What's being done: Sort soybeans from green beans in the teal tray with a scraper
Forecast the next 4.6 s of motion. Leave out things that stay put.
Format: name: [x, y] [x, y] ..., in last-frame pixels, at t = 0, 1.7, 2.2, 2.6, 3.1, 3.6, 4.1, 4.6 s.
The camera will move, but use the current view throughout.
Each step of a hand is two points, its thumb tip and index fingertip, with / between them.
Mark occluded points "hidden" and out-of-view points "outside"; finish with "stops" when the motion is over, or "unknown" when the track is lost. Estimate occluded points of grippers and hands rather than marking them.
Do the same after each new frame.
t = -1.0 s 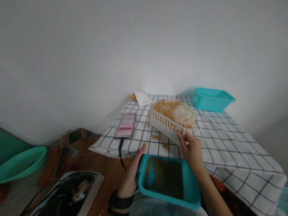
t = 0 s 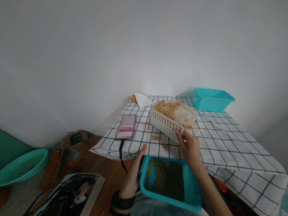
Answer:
white slotted plastic basket: [166, 125] [168, 127] [169, 125] [174, 128] [170, 129] [165, 128] [166, 123] [166, 124]
right hand: [176, 132]/[174, 136] [178, 134]/[177, 140] [179, 131]/[178, 138] [184, 136]/[182, 141] [181, 134]/[180, 140] [177, 133]/[176, 138] [175, 131]/[173, 135] [175, 132]/[173, 137]

